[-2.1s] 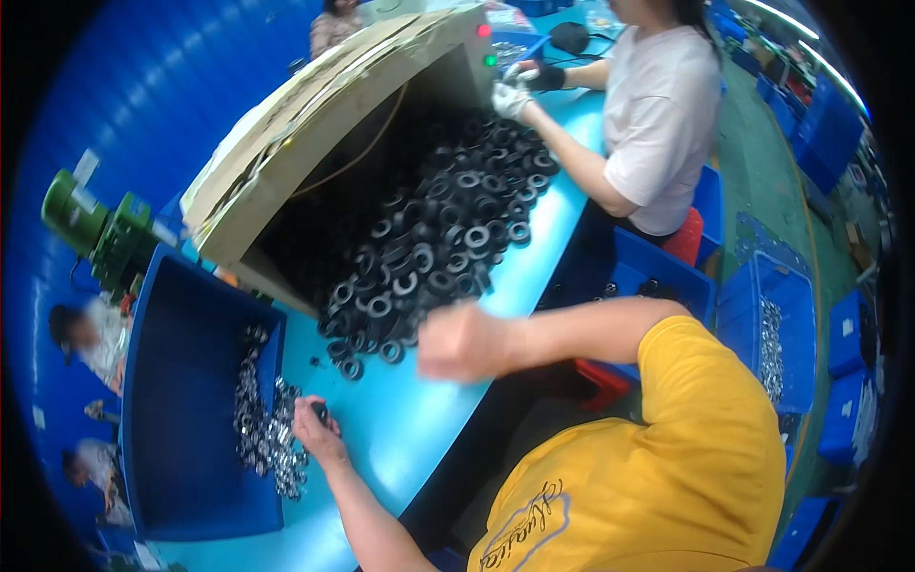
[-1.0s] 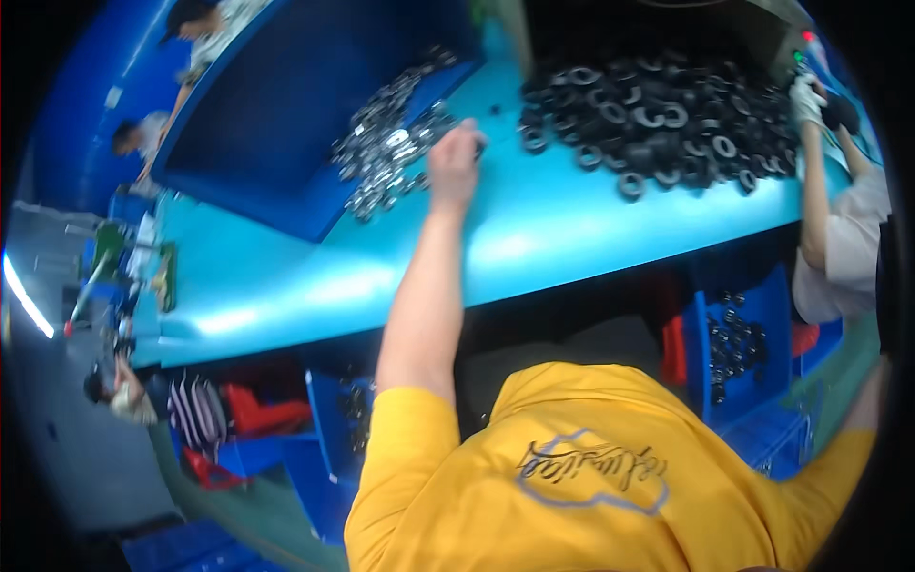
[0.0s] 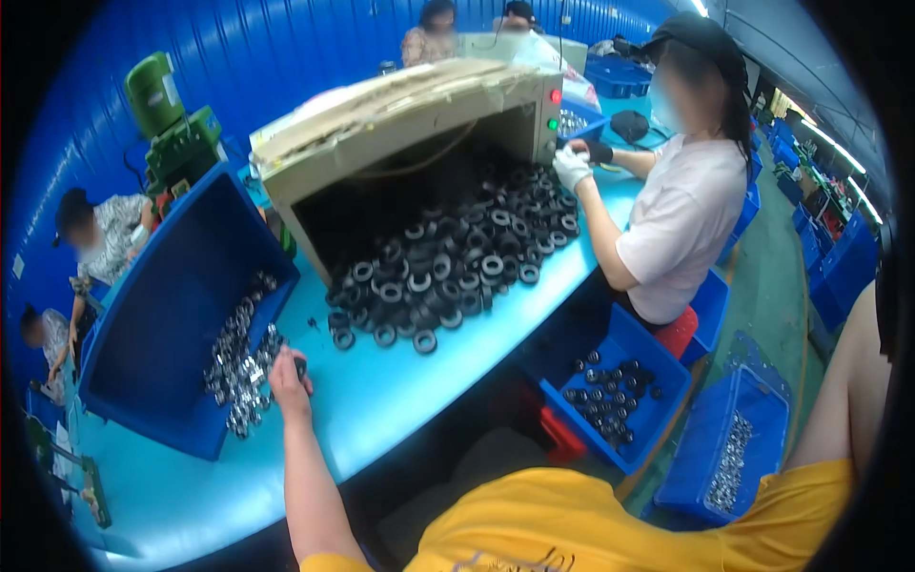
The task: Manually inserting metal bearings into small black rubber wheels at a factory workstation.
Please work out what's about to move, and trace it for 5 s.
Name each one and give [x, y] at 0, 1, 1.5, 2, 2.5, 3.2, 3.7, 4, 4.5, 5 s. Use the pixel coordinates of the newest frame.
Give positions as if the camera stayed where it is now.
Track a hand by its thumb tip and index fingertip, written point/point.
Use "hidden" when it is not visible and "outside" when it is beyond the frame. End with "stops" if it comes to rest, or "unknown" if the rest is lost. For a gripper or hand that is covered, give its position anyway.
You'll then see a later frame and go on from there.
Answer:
black rubber wheel: [299, 368] [290, 419] [294, 418] [289, 424] [289, 423] [297, 374] [295, 375] stops
black rubber wheel: [343, 339] [343, 339] [315, 340] [291, 340] [298, 335] [310, 327] stops
shiny metal bearing: hidden hidden hidden hidden hidden [306, 340] [310, 351] [309, 352] [304, 360] [301, 372]
left hand: [280, 352]/[300, 363] [269, 403]/[297, 409] [277, 423]/[281, 406] [269, 426]/[281, 411] [267, 428]/[279, 409] [276, 378]/[286, 358] [280, 379]/[283, 361] [279, 375]/[284, 367] [259, 383]/[294, 363] [262, 379]/[298, 365]
right hand: [699, 249]/[696, 247] [634, 203]/[620, 195] [303, 363]/[288, 352] [304, 349]/[290, 331] [291, 352]/[282, 339] [306, 348]/[301, 338] [315, 358]/[300, 347] [316, 360]/[300, 348] [306, 369]/[296, 356] [305, 380]/[296, 366]

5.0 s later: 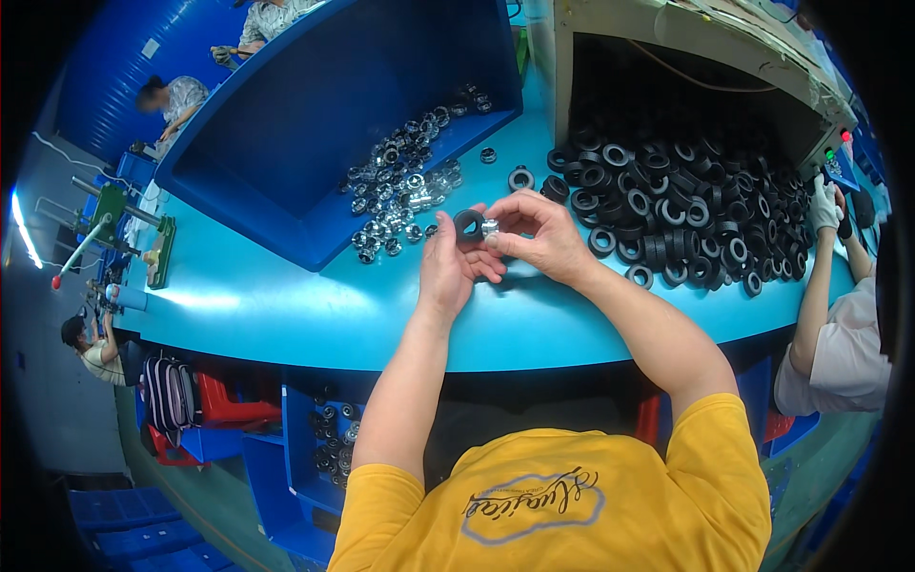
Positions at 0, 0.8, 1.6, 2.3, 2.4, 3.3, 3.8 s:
black rubber wheel: [467, 226] [484, 226] [473, 232] [470, 229] [471, 230] [482, 230] [494, 232]
left hand: [434, 211]/[483, 212] [488, 222]/[501, 217] [473, 230]/[486, 216] [478, 230]/[480, 216] [477, 229]/[479, 216] [501, 242]/[484, 205] [511, 254]/[491, 205]
right hand: [492, 241]/[488, 218] [496, 243]/[491, 223] [477, 235]/[467, 220] [480, 230]/[484, 237] [480, 229]/[482, 236] [491, 229]/[483, 225] [493, 238]/[496, 225]

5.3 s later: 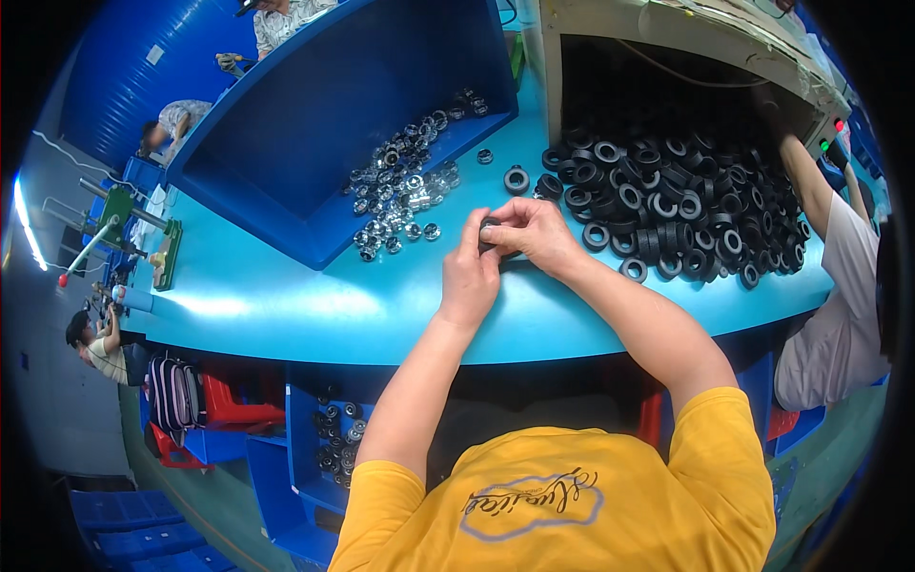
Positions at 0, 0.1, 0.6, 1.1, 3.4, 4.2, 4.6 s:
black rubber wheel: [516, 180] [516, 180] [516, 180] [516, 180] [457, 275] stops
shiny metal bearing: [485, 157] [485, 157] [485, 157] [485, 157] [485, 157] [492, 210] [486, 234]
left hand: [494, 244]/[485, 209] [491, 241]/[484, 207] [488, 237]/[493, 213] [492, 238]/[493, 209] [422, 261]/[458, 245] stops
right hand: [486, 232]/[490, 226] [487, 232]/[489, 225] [496, 231]/[490, 227] [494, 226]/[491, 226] [471, 280]/[460, 270] [494, 223]/[485, 201] [480, 252]/[477, 229]

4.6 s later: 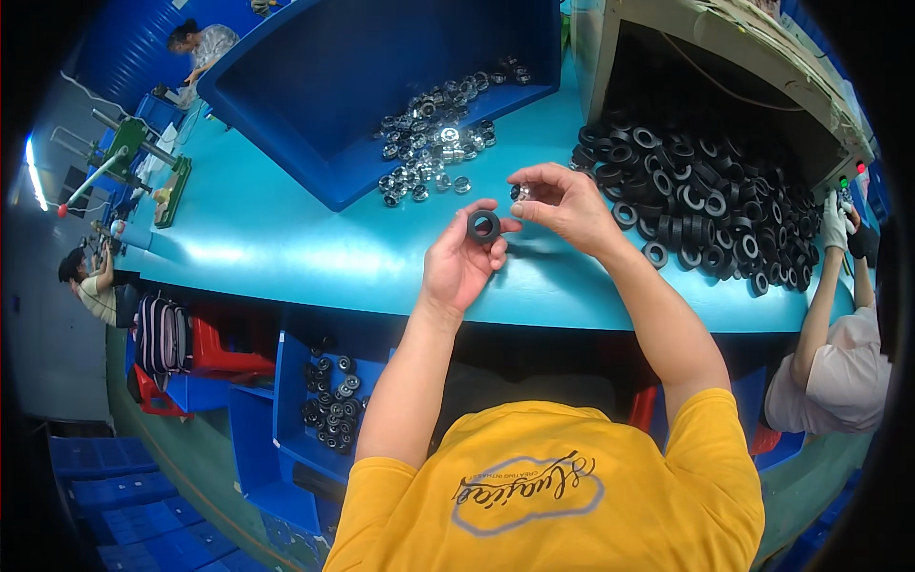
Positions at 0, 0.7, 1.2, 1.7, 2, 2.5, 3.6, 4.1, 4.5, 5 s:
black rubber wheel: [483, 226] [484, 227] [464, 218] [480, 222] [485, 222] [476, 225] [473, 219] [476, 216] [490, 219] [484, 218]
shiny metal bearing: [522, 193] [521, 183] [512, 192] [494, 221] [495, 224] [479, 225] [473, 219] [477, 216] [493, 219] [485, 218]
left hand: [454, 209]/[491, 202] [516, 236]/[486, 203] [444, 207]/[476, 201] [460, 210]/[491, 205] [480, 214]/[501, 206] [471, 218]/[482, 205] [474, 218]/[475, 203] [492, 225]/[472, 192] [506, 232]/[481, 194] [503, 233]/[480, 192]
right hand: [513, 209]/[512, 188] [511, 196]/[516, 173] [507, 212]/[504, 184] [493, 242]/[497, 213] [494, 240]/[498, 217] [491, 229]/[485, 206] [490, 227]/[484, 216] [491, 212]/[481, 205] [491, 222]/[493, 211] [498, 206]/[491, 208]

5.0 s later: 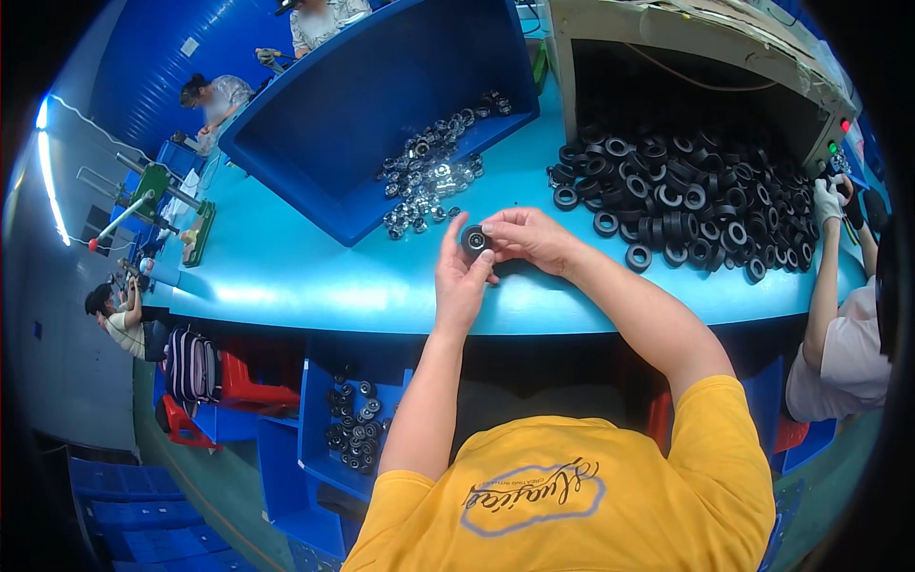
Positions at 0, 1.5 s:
left hand: [492, 252]/[470, 217] [472, 241]/[476, 223]

